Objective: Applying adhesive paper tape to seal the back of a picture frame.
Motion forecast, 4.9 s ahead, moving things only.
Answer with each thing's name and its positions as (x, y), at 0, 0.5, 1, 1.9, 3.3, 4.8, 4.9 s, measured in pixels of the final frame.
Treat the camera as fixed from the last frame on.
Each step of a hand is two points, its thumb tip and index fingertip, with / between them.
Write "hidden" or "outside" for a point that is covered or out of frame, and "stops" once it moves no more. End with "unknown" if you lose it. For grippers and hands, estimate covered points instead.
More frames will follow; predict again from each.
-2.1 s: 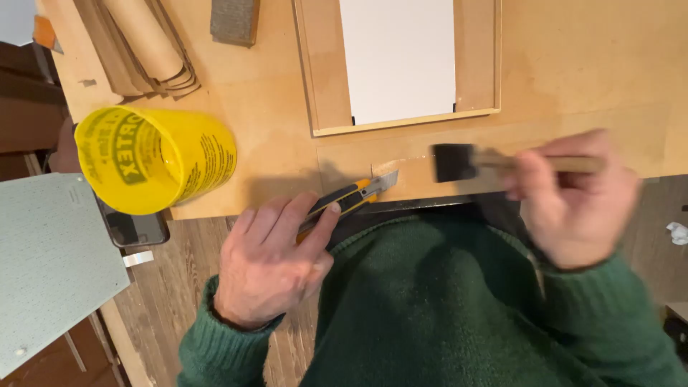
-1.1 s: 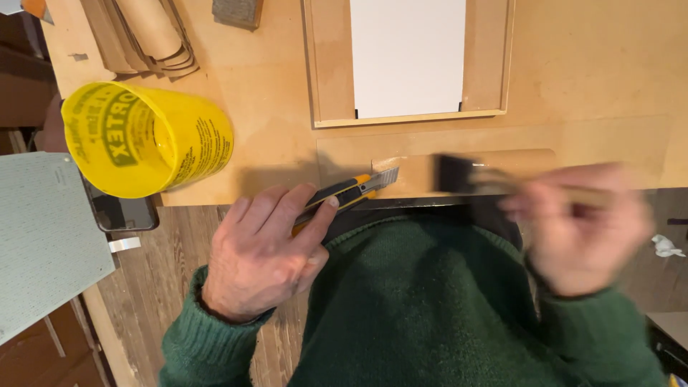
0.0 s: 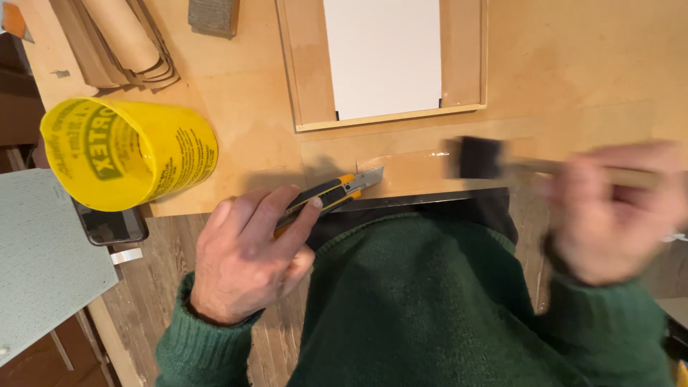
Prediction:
black foam brush with wooden handle: (548, 167) (570, 171) (582, 158) (437, 158) (363, 181) (287, 204) (338, 164)
yellow and black utility knife: (328, 195) (327, 192) (281, 160) (445, 214) (457, 208) stops
strip of brown gummed paper tape: (443, 169) (451, 167) (443, 164) (407, 175) (362, 174) hidden hidden
left hand: (296, 240)/(310, 201) (297, 237)/(312, 199) (263, 213)/(256, 180) (431, 258)/(438, 228) (437, 253)/(441, 221) stops
right hand: (610, 156)/(594, 164) (643, 156)/(634, 167) (576, 163)/(573, 145) (433, 179)/(433, 151) (369, 213)/(371, 182) (290, 230)/(294, 201) (347, 190)/(348, 160)

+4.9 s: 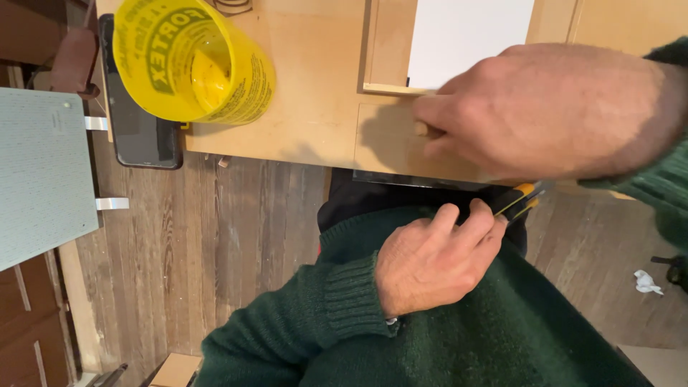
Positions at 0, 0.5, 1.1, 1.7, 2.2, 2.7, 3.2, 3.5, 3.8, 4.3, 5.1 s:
black foam brush with wooden handle: (426, 129) (528, 56) (590, 70) (157, 86) (189, 107) stops
yellow and black utility knife: (511, 202) (514, 212) (324, 104) (306, 145) (329, 119) (324, 48) stops
strip of brown gummed paper tape: hidden (497, 173) (497, 173) (497, 173) (497, 173) (497, 173) (509, 186) (508, 182) (506, 185) (526, 124) (481, 94)
left hand: (478, 246)/(496, 215) (455, 250)/(482, 218) (327, 162)/(316, 128) (327, 163)/(314, 133) (351, 188)/(352, 171) (391, 191)/(398, 165) (390, 191)/(392, 163) (390, 191)/(391, 165) (408, 204)/(408, 181) (407, 166)/(392, 130) (357, 83)/(358, 52)
right hand: (427, 157)/(433, 128) (499, 153)/(481, 115) (587, 124)/(587, 105) (220, 85)/(184, 50) (649, 195)/(620, 175) (634, 202)/(583, 192) (613, 227)/(607, 213) (608, 211)/(611, 196) (603, 194)/(600, 182) (595, 140)/(601, 134) (591, 100)/(600, 97)

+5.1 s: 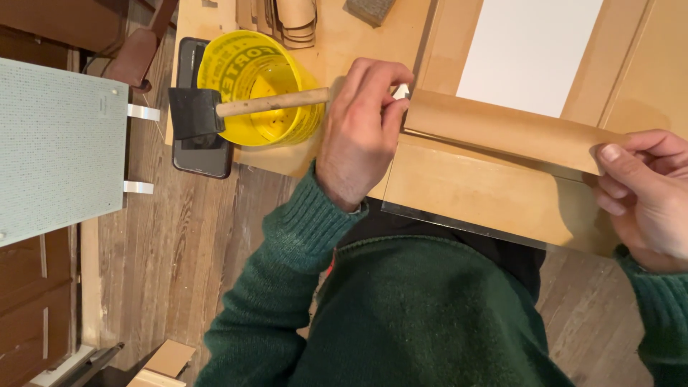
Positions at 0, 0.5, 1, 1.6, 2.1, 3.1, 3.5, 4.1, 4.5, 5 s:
left hand: (395, 102)/(401, 74) (378, 112)/(393, 88) (408, 125)/(415, 95) (406, 116)/(412, 89) (410, 122)/(415, 92) (409, 130)/(418, 92) (409, 131)/(417, 90) (414, 135)/(418, 101) (449, 219)/(421, 134) (454, 212)/(429, 132)
right hand: (611, 151)/(621, 150) (613, 150)/(626, 150) (610, 152)/(619, 147) (611, 152)/(619, 148) (608, 151)/(619, 152) (604, 155)/(616, 147) (604, 155)/(618, 144) (596, 152)/(614, 142) (598, 152)/(617, 141) (597, 150)/(608, 144)

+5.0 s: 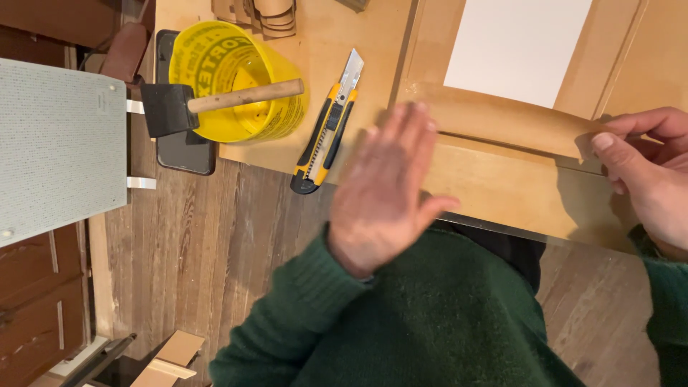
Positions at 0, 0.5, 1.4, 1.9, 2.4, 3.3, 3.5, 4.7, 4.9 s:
left hand: (452, 204)/(423, 123) (430, 175)/(422, 108) (442, 185)/(415, 100) (438, 182)/(415, 98) (540, 277)/(551, 175) (508, 227)/(507, 139) (507, 227)/(506, 141) (588, 325)/(601, 260) (572, 351)/(543, 322)
right hand: (604, 135)/(616, 128) (608, 135)/(617, 128) (608, 138)/(618, 132) (605, 138)/(616, 132) (609, 137)/(616, 133) (597, 145)/(599, 141) (598, 146)/(599, 141) (607, 169)/(623, 144) (561, 170)/(609, 134)

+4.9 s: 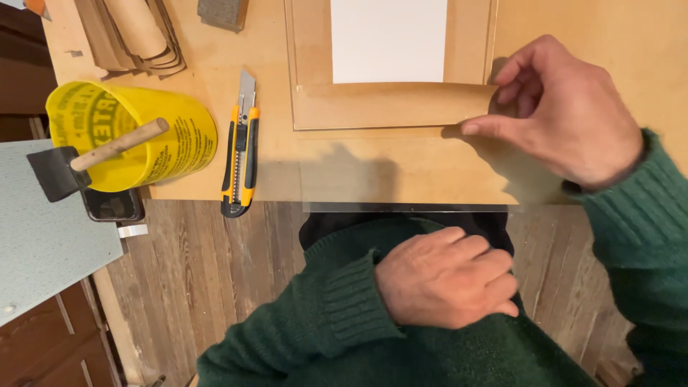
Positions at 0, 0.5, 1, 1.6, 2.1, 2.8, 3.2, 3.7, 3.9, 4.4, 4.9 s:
left hand: (512, 309)/(481, 287) (418, 255)/(400, 248) (403, 228)/(394, 228) (403, 228)/(393, 225) (404, 228)/(393, 225) (402, 227)/(399, 222) (401, 225)/(399, 218) (408, 222)/(404, 205) (406, 221)/(399, 213) (397, 226)/(390, 222) (316, 306)/(341, 160)
right hand: (475, 130)/(509, 83) (484, 100)/(490, 92) (474, 97)/(486, 91) (474, 97)/(487, 89) (473, 97)/(488, 90) (484, 123)/(511, 115) (483, 127)/(513, 114) (433, 144)/(467, 102) (353, 139)/(376, 97) (344, 40)/(369, 24) (370, 295)/(359, 216)

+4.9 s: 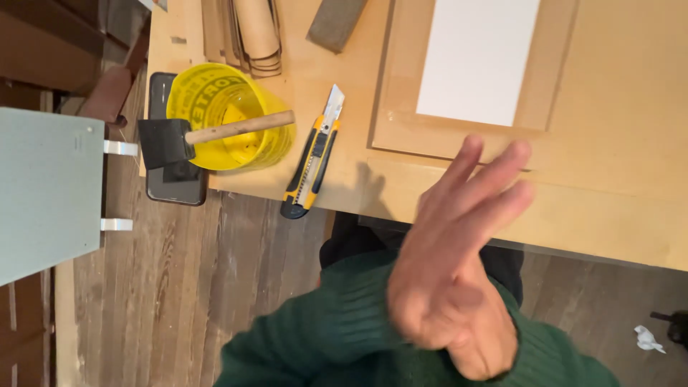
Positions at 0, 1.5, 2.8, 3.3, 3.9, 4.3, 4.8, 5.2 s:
left hand: (478, 299)/(516, 181) (383, 142)/(370, 152) (377, 149)/(368, 153) (363, 152)/(366, 147) (378, 148)/(367, 153) (397, 148)/(386, 151) (403, 149)/(394, 152) (391, 157)/(390, 152)
right hand: (450, 312)/(456, 236) (574, 215)/(573, 212) (502, 175)/(518, 164) (382, 149)/(387, 140) (566, 189)/(575, 189) (564, 180)/(587, 177) (506, 162)/(524, 159) (427, 156)/(435, 149)

